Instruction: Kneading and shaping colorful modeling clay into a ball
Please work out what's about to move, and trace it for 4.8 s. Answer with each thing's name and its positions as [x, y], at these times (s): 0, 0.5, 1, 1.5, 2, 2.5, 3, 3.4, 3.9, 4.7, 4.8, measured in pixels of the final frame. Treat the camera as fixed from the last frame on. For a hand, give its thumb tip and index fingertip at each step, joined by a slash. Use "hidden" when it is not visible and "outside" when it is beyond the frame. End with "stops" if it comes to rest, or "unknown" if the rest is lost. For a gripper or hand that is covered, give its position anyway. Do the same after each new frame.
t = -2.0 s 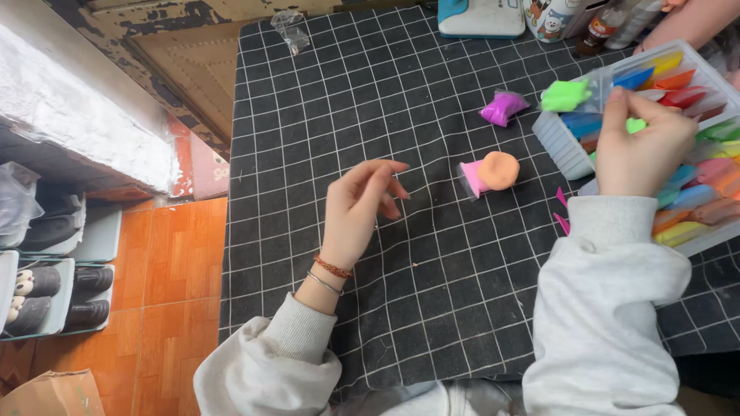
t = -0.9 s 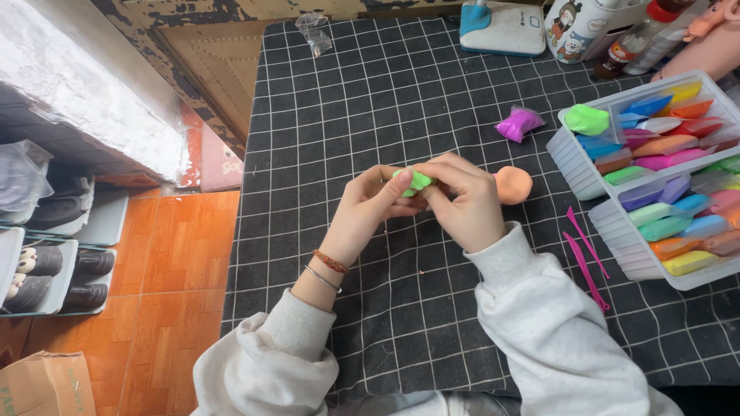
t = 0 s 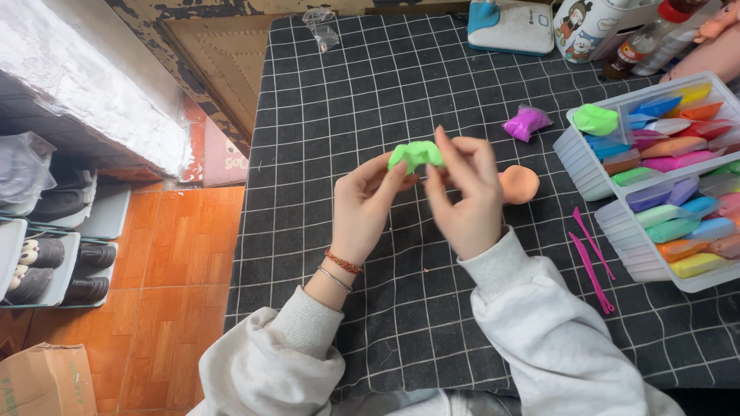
green clay lump: [415, 156] [400, 165] [422, 172] [405, 171] [421, 179] [418, 182] [418, 180] [415, 174] stops
left hand: [409, 163]/[410, 153] [403, 165]/[410, 159] [394, 165]/[427, 200] [397, 168]/[412, 192] [396, 159]/[431, 199] [406, 174]/[418, 205] [407, 164]/[431, 189] [408, 170]/[420, 195] [407, 167]/[417, 190] [405, 168]/[418, 183] [407, 167]/[420, 189]
right hand: [433, 166]/[439, 130] [423, 172]/[437, 136] [427, 164]/[426, 149] [428, 192]/[414, 135] [422, 172]/[419, 166] [421, 185]/[397, 144] [428, 168]/[415, 157] [403, 179]/[388, 166] [415, 183]/[402, 143] [416, 198]/[407, 144] [425, 179]/[408, 137]

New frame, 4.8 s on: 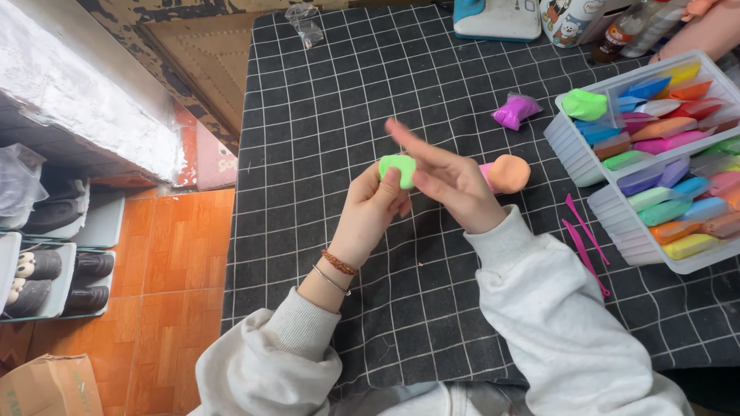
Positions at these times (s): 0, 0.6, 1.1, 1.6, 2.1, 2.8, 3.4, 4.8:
left hand: [395, 163]/[410, 184] [404, 166]/[425, 172] [394, 172]/[405, 192] [401, 169]/[410, 187] [399, 175]/[407, 214] [398, 166]/[411, 192] [390, 154]/[417, 176] [395, 166]/[411, 188]
right hand: [412, 174]/[394, 133] [408, 165]/[384, 152] [394, 192]/[378, 155] [411, 173]/[381, 161] [407, 190]/[380, 158] [422, 165]/[389, 134] [406, 165]/[392, 161] [407, 172]/[391, 133]

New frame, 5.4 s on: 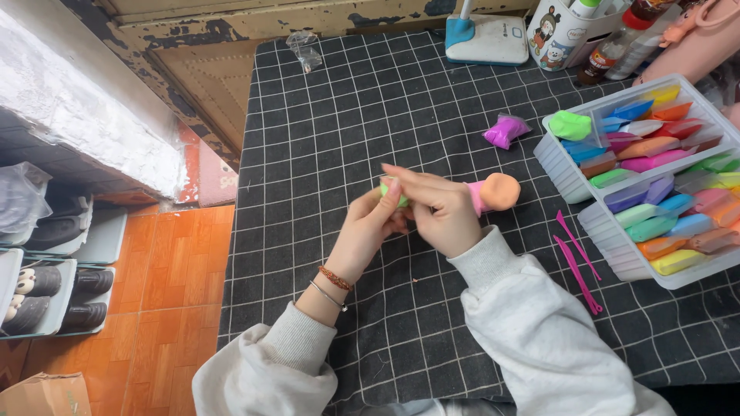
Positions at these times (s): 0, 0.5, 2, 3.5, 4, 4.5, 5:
green clay lump: [394, 194] [396, 186] [386, 187] [397, 185] [380, 188] [402, 179] [381, 175]
left hand: [397, 185]/[413, 201] [389, 182]/[402, 211] [386, 183]/[400, 187] [383, 183]/[402, 200] [384, 175]/[388, 197] [384, 182]/[401, 183] [390, 177]/[389, 160]
right hand: [405, 184]/[380, 179] [397, 186]/[382, 158] [401, 189]/[385, 156] [400, 185]/[392, 167] [377, 198]/[376, 171] [405, 179]/[404, 163] [394, 185]/[377, 164]

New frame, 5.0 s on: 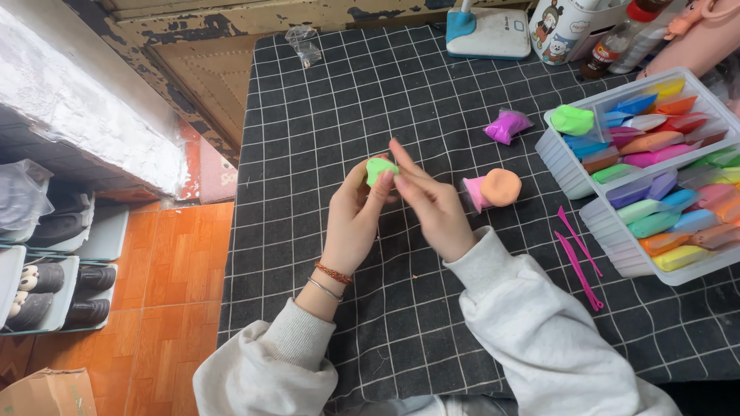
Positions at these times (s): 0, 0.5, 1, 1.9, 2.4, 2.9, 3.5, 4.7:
green clay lump: [382, 171] [389, 181] [383, 186] [390, 186] [398, 195] [391, 191] [391, 183] [381, 182]
left hand: [391, 173]/[389, 156] [382, 170]/[400, 203] [390, 172]/[405, 173] [396, 176]/[406, 207] [396, 187]/[405, 214] [391, 179]/[408, 191] [373, 170]/[401, 191] [377, 178]/[390, 190]
right hand: [394, 181]/[378, 160] [390, 185]/[381, 158] [393, 196]/[377, 168] [397, 188]/[385, 170] [396, 186]/[372, 168] [403, 199]/[382, 166] [399, 182]/[390, 162] [392, 193]/[382, 149]

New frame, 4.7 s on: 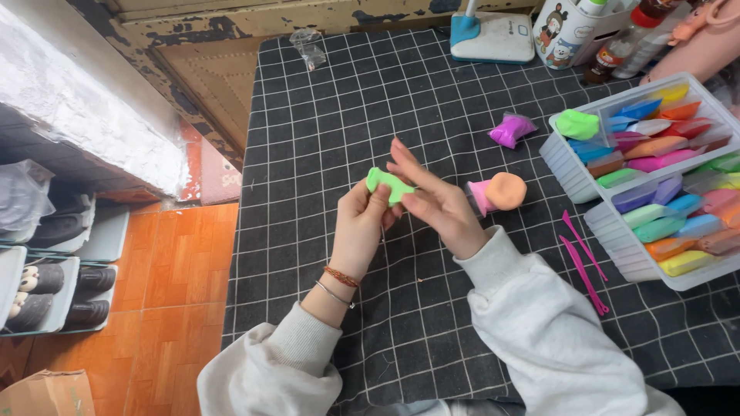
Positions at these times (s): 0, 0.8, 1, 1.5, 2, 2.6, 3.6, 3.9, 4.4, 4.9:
green clay lump: [390, 185] [410, 194] [400, 185] [406, 187] [423, 173] [448, 171] [363, 203] [355, 179] [352, 205] [380, 178]
left hand: [385, 181]/[398, 193] [399, 178]/[419, 186] [391, 179]/[403, 177] [407, 199]/[410, 166] [385, 172]/[399, 157] [363, 163]/[398, 164] [348, 162]/[396, 165] [333, 157]/[359, 165] [340, 152]/[356, 192] [378, 181]/[386, 154]
right hand: [402, 196]/[391, 153] [412, 196]/[398, 175] [416, 210]/[396, 149] [405, 191]/[398, 163] [406, 178]/[417, 154] [436, 164]/[441, 157] [370, 221]/[354, 187] [390, 203]/[371, 180] [401, 197]/[385, 192] [415, 175]/[388, 160]

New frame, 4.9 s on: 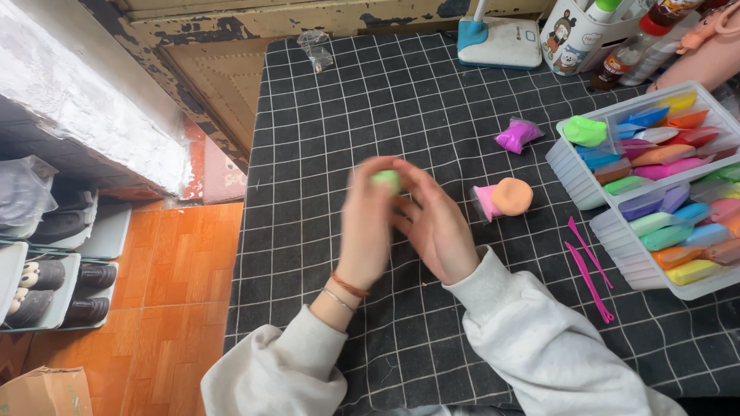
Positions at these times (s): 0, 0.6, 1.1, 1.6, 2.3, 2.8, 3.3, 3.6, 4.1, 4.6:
green clay lump: [386, 181] [387, 186] [387, 189] [422, 198] [471, 209] [434, 187] [365, 224] [398, 226] [455, 229] [443, 187]
left hand: [384, 184]/[392, 157] [421, 209]/[413, 169] [366, 162]/[404, 162] [351, 171]/[348, 227] [423, 214]/[423, 161] [390, 178]/[402, 161] [362, 171]/[357, 218] [378, 198]/[384, 238] [453, 242]/[464, 209] [403, 187]/[420, 171]
right hand: [422, 179]/[394, 164] [490, 151]/[469, 217] [390, 217]/[383, 161] [418, 197]/[398, 179] [492, 150]/[476, 205] [468, 183]/[418, 169] [439, 198]/[409, 158] [419, 181]/[370, 185] [457, 158]/[445, 202] [490, 165]/[441, 173]

